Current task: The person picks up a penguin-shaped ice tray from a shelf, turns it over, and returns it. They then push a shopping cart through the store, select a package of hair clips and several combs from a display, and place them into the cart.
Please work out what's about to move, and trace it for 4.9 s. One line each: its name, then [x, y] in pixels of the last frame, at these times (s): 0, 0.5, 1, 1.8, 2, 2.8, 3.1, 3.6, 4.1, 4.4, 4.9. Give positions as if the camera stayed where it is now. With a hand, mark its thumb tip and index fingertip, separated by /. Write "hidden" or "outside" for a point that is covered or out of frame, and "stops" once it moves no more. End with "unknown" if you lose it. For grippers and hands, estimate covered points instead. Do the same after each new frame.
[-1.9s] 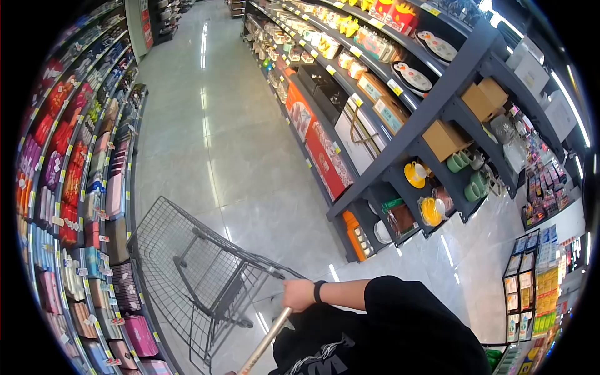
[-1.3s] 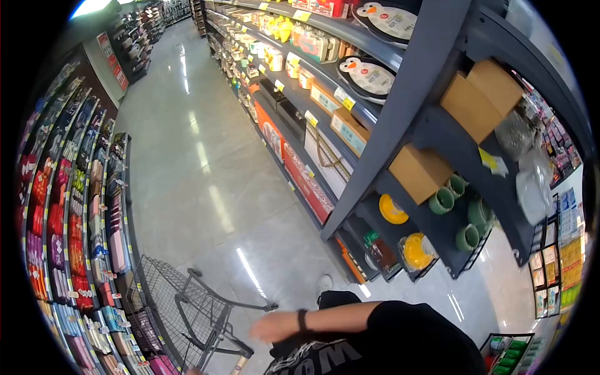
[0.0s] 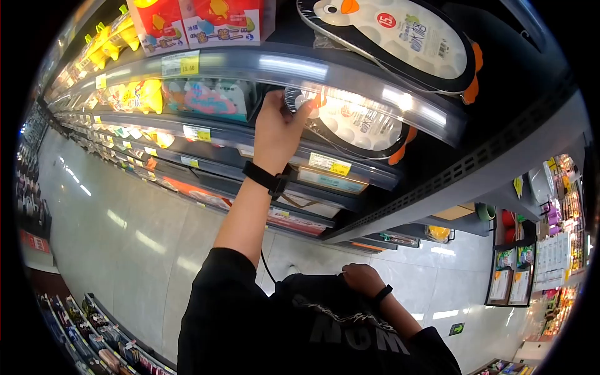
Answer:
penguin-shaped ice tray: [351, 122] [327, 124] [297, 226] [266, 203] [266, 202] [289, 184] [345, 121] [347, 105] [343, 112] [339, 113] [329, 107]
left hand: [312, 104]/[292, 98] [268, 127]/[250, 124] [244, 221]/[233, 207] [243, 242]/[232, 218] [239, 243]/[235, 224] [249, 236]/[252, 215] [259, 244]/[251, 221] [245, 251]/[239, 234] [244, 253]/[243, 240] [247, 254]/[245, 242] [266, 270]/[259, 252]
right hand: [347, 276]/[348, 275] [344, 263]/[342, 257] [342, 271]/[333, 248] [307, 261]/[299, 246] [306, 261]/[297, 246] [334, 222]/[333, 225] [391, 161]/[378, 155] [392, 132]/[397, 124] [382, 142]/[408, 121] [377, 146]/[398, 124] [339, 218]/[333, 200]

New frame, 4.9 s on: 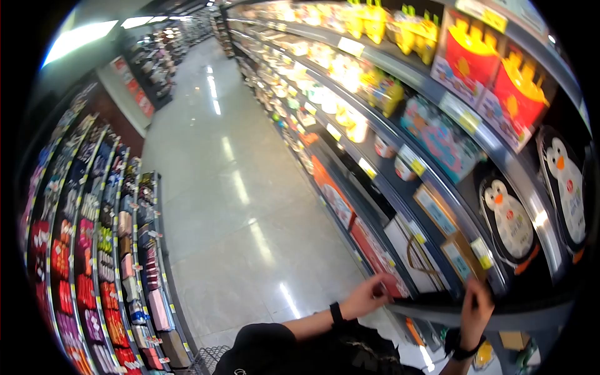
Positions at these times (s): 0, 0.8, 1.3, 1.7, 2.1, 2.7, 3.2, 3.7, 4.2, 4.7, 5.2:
wire shopping cart: [210, 361] [210, 361] [210, 361] [210, 361] outside outside outside outside outside [268, 360] [242, 266]
left hand: [387, 297]/[394, 281] [389, 340]/[399, 312] [377, 350]/[378, 336] outside outside outside outside outside outside outside [262, 352]/[259, 345]
right hand: [468, 295]/[476, 279] [375, 311]/[372, 288] [357, 339]/[351, 329] [340, 374]/[329, 370] outside outside outside outside outside outside/[357, 373] [324, 305]/[325, 297]

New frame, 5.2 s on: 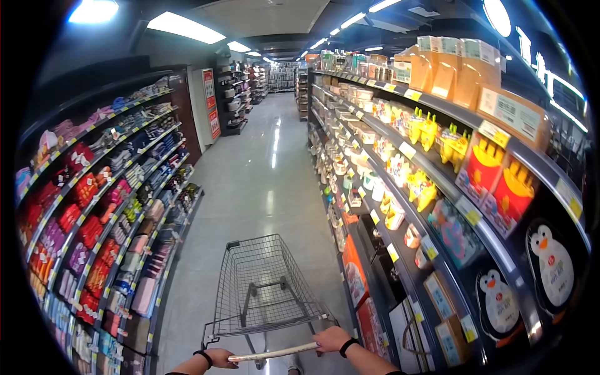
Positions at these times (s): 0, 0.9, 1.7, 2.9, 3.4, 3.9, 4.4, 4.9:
wire shopping cart: [264, 289] [275, 215] [273, 180] [270, 156] [265, 151] [260, 147] [263, 145] [271, 137]
left hand: [239, 368]/[237, 362] [244, 220]/[242, 223] [249, 172]/[249, 173] [253, 143]/[252, 144] unknown
right hand: [318, 347]/[321, 342] [304, 218]/[307, 217] [284, 167]/[290, 169] [278, 136]/[281, 139] unknown

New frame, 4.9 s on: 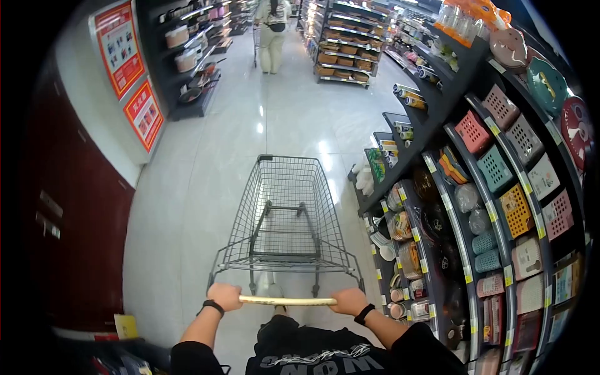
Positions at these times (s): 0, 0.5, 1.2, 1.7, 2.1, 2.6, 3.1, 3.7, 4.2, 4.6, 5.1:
wire shopping cart: [287, 217] [297, 144] [316, 87] [334, 69] [354, 66] [374, 62] [388, 60] [409, 63] [415, 61] [419, 61] [422, 60]
left hand: [239, 300]/[236, 296] [254, 199]/[250, 199] [278, 115]/[275, 116] [300, 82]/[298, 83] [321, 69]/[319, 70] [346, 62]/[345, 63] [367, 59]/[366, 60] [393, 62]/[392, 63] [403, 62]/[401, 62] [408, 61]/[407, 61] [413, 60]/[411, 60]
right hand: [330, 305]/[335, 300] [331, 212]/[337, 211] [333, 124]/[336, 125] [339, 93]/[344, 95] [351, 83]/[354, 86] [371, 74]/[373, 76] [388, 71]/[390, 73] [413, 74]/[414, 75] [421, 72]/[422, 74] [424, 71]/[426, 72] [428, 69]/[429, 69]

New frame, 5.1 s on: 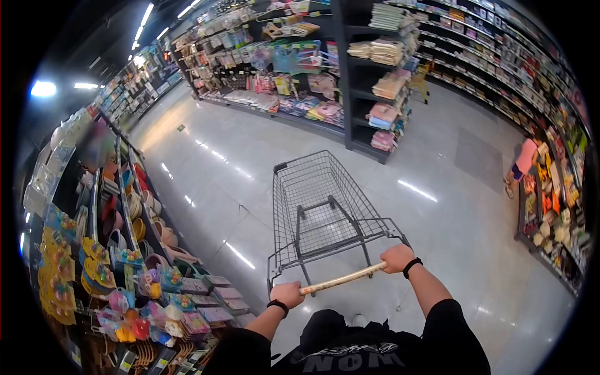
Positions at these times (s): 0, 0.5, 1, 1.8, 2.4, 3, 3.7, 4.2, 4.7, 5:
wire shopping cart: [322, 210] [295, 160] [278, 121] [252, 112] [244, 117] [277, 124] [348, 157] [387, 161] [428, 153] [438, 154]
left hand: [302, 292]/[297, 291] [291, 223]/[289, 224] [278, 164]/[275, 167] [243, 144]/[243, 146] [219, 155]/[219, 156] [231, 163]/[231, 163] [270, 186]/[270, 183] [314, 183]/[313, 180] [368, 174]/[365, 172] [386, 185]/[382, 182]
right hand: [385, 268]/[389, 263] [369, 197]/[370, 196] [338, 142]/[339, 141] [301, 129]/[303, 129] [268, 148]/[275, 148] [269, 175]/[279, 178] [319, 230]/[322, 234] [362, 233]/[367, 237] [421, 222]/[424, 225] [443, 224]/[446, 227]

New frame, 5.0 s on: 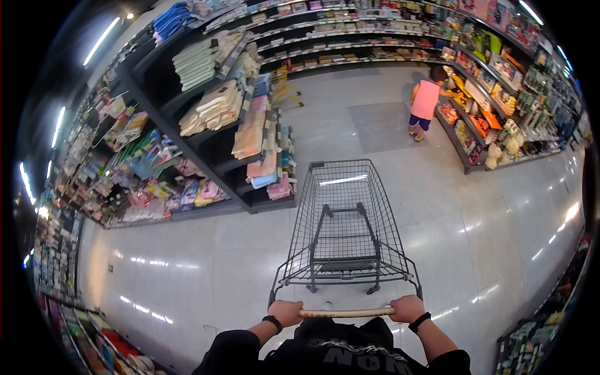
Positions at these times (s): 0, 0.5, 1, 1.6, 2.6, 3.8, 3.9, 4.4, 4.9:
wire shopping cart: [344, 227] [339, 249] [301, 282] [203, 290] [122, 272] [95, 262] [94, 261] [87, 251] [85, 239]
left hand: [304, 314]/[298, 311] [338, 353]/[329, 352] [337, 366]/[328, 364] [239, 358]/[235, 359] [143, 313]/[142, 316] [104, 288]/[104, 291] [102, 287]/[102, 290] [92, 273]/[93, 275] [88, 255]/[89, 256]
right hand: [391, 314]/[396, 310] [418, 311]/[419, 306] [385, 293]/[385, 290] [260, 294]/[261, 291] [142, 265]/[144, 263] [104, 257]/[107, 256] [103, 257]/[105, 257] [95, 247]/[95, 244] [92, 241]/[94, 233]

